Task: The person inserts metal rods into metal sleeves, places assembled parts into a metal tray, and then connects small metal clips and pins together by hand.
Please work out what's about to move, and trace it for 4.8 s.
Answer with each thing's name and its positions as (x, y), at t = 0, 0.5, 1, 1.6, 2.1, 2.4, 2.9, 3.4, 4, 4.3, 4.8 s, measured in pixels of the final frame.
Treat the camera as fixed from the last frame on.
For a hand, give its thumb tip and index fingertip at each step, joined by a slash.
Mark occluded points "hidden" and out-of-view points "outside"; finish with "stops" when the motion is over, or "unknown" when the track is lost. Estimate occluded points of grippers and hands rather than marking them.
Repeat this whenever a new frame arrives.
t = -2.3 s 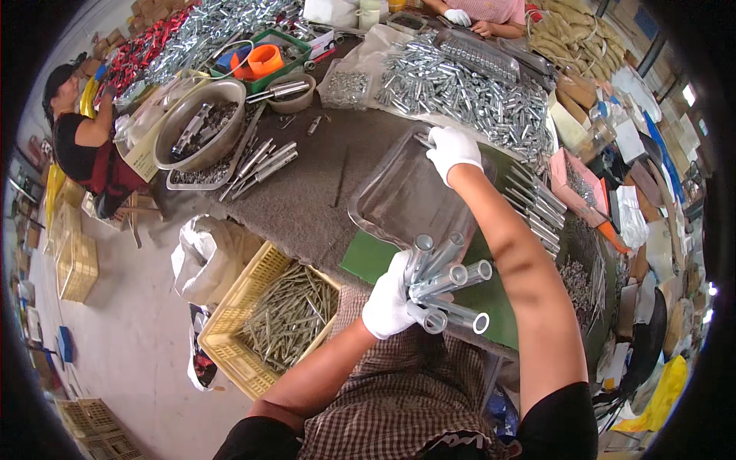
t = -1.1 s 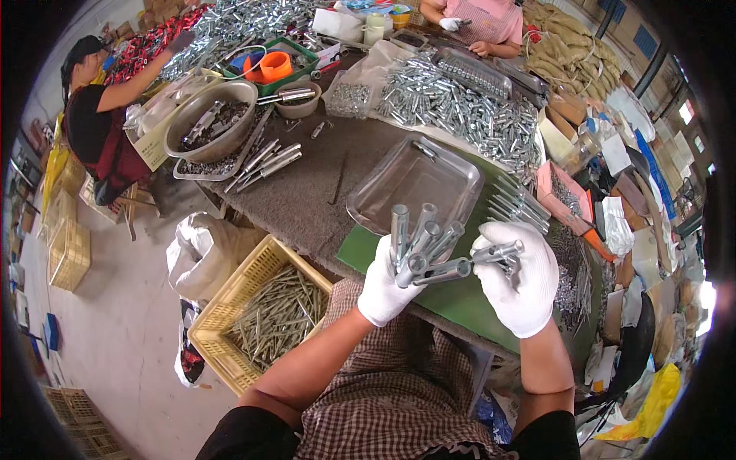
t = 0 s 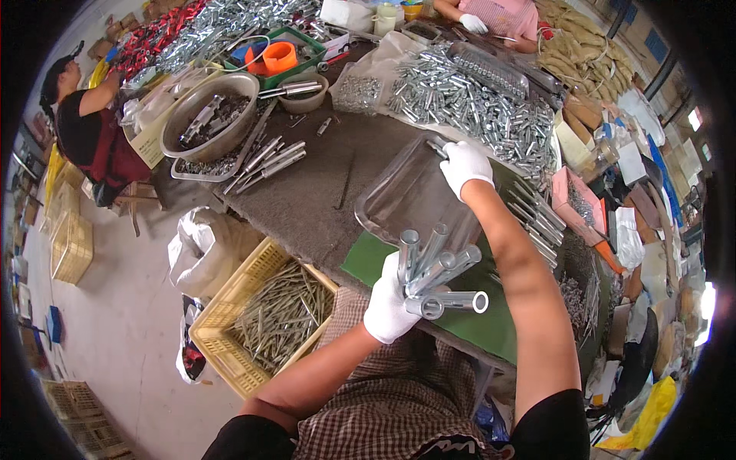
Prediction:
bunch of metal sleeves: (432, 277) (434, 274) (440, 270) (441, 262) (432, 261) (428, 263) (454, 267) (565, 331) (567, 330) (568, 251) (542, 243)
metal rod with thick end: (439, 151) (429, 164) (448, 149) (512, 287) (481, 286) (467, 295) hidden hidden hidden hidden hidden
left hand: (443, 295)/(413, 253) (443, 294)/(413, 254) (442, 294)/(417, 252) (441, 291)/(418, 245) (440, 289)/(420, 245) (445, 291)/(421, 249) (453, 294)/(436, 256) (536, 338)/(540, 306) (554, 342)/(563, 308) (548, 255)/(569, 232) (531, 255)/(555, 225)
right hand: (446, 162)/(450, 154) (436, 170)/(441, 166) (451, 165)/(455, 157) (503, 276)/(506, 258) (478, 280)/(479, 266) (467, 292)/(467, 279) (459, 333)/(525, 242) (551, 341)/(612, 308) (561, 324)/(581, 304) (585, 244)/(585, 238) (563, 230)/(556, 216)

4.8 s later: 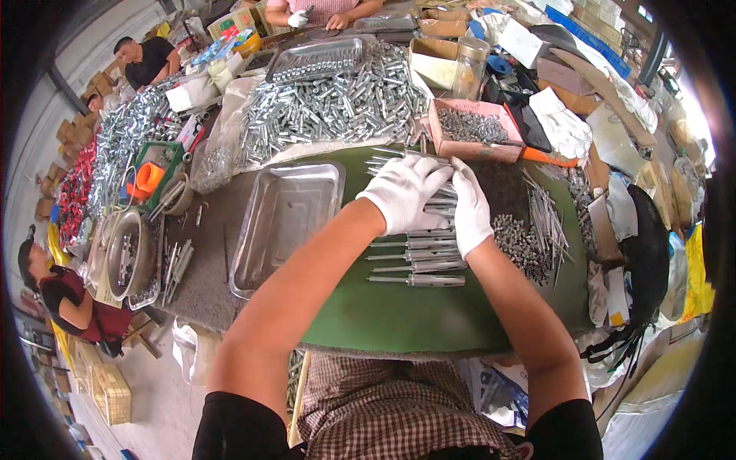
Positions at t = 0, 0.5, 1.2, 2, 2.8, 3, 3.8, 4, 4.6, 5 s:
empty steel tray: (286, 227) (286, 227) (286, 227) (306, 259) (387, 323) (400, 328) (253, 345) (165, 397) (116, 375) (201, 175)
left hand: (435, 219)/(446, 171) (421, 193)/(420, 165) (407, 240)/(407, 231) (310, 349)/(318, 335) (389, 417)/(394, 409) (394, 423)/(401, 413) (308, 421)/(305, 407) (217, 430)/(214, 424) (155, 419)/(147, 411) (213, 233)/(218, 228)
right hand: (459, 172)/(450, 158) (465, 168)/(456, 160) (469, 205)/(459, 190) (407, 313)/(404, 304) (401, 275)/(405, 274) (406, 282)/(415, 279) (541, 261)/(541, 245) (554, 245)/(551, 230) (545, 265)/(542, 253) (538, 288)/(537, 279)

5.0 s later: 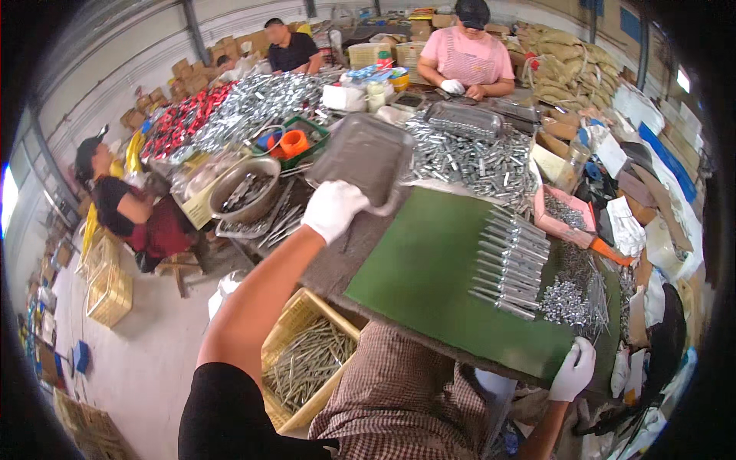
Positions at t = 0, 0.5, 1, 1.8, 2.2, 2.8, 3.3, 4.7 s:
empty steel tray: (362, 161) (353, 140) stops
steel tray filled with rods: (465, 118) (465, 118) (465, 118) (465, 128) (468, 134) (468, 141) (446, 182) (412, 233)
left hand: (354, 207)/(359, 206) (326, 156)/(328, 154) (389, 203)/(401, 193) (433, 180)/(438, 178) (463, 148)/(462, 142) (445, 144)/(442, 139) (401, 163)/(404, 162) (374, 221)/(387, 218)
right hand: (578, 348)/(579, 341) (575, 350)/(577, 343) (570, 273)/(570, 263) (503, 140)/(502, 146) (505, 141)/(506, 160) (499, 134)/(507, 141) (494, 184)/(497, 192) (493, 361)/(499, 347)

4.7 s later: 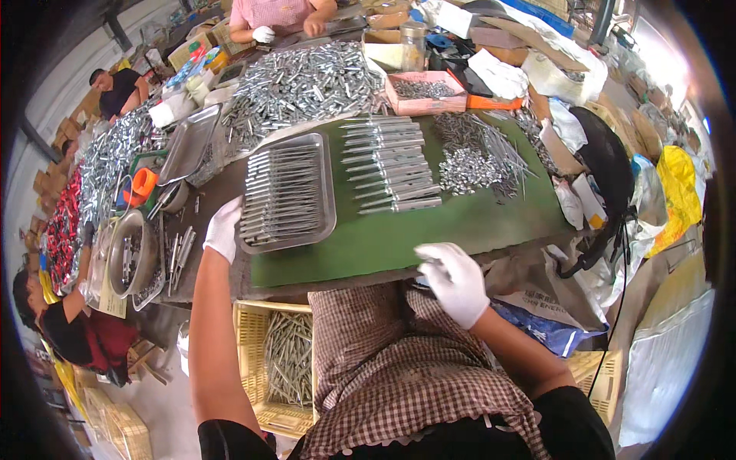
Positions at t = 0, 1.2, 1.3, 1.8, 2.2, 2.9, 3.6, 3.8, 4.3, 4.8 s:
left hand: (242, 206)/(253, 195) (401, 221)/(407, 202) (402, 222)/(407, 203) (456, 219)/(463, 196) (495, 197)/(476, 161) (481, 161)/(480, 156) (472, 167)/(473, 164) (469, 174)/(470, 170) stops
right hand: (426, 266)/(423, 251) (495, 178)/(491, 173) (484, 149)/(481, 146) (470, 146)/(471, 143) (499, 156)/(498, 146) (490, 159)/(484, 161) (482, 173)/(480, 177) (481, 183)/(484, 180) (482, 180)/(482, 176) (487, 177)/(487, 171)

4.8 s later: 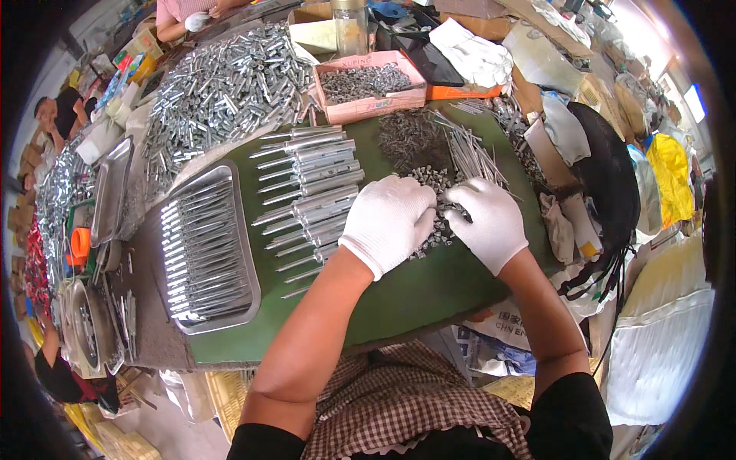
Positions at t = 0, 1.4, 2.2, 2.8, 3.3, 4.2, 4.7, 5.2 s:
left hand: (426, 210)/(424, 207) (383, 165)/(386, 150) (389, 177)/(393, 166) (320, 142)/(321, 125) (401, 168)/(396, 153) (416, 190)/(415, 179) (419, 197)/(416, 189) (427, 199)/(424, 194)
right hand: (452, 208)/(453, 198) (429, 146)/(429, 140) (449, 142)/(442, 137) (396, 129)/(401, 122) (428, 140)/(419, 142) (432, 179)/(428, 178) (435, 191)/(432, 193) (448, 204)/(450, 198)

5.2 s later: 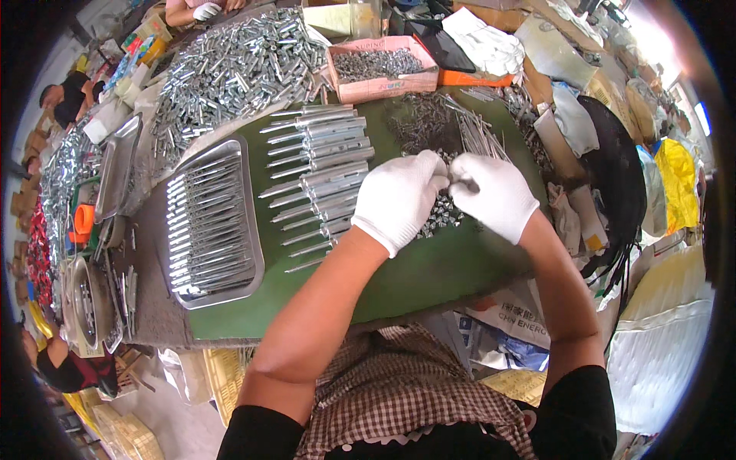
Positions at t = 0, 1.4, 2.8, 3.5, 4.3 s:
left hand: (439, 181)/(435, 176) (426, 169)/(421, 166) (325, 128)/(327, 111) (319, 113)/(327, 98) (333, 119)/(338, 103)
right hand: (459, 187)/(461, 182) (458, 158)/(459, 151) (360, 63)/(358, 51) (371, 38)/(380, 43) (440, 173)/(440, 172)

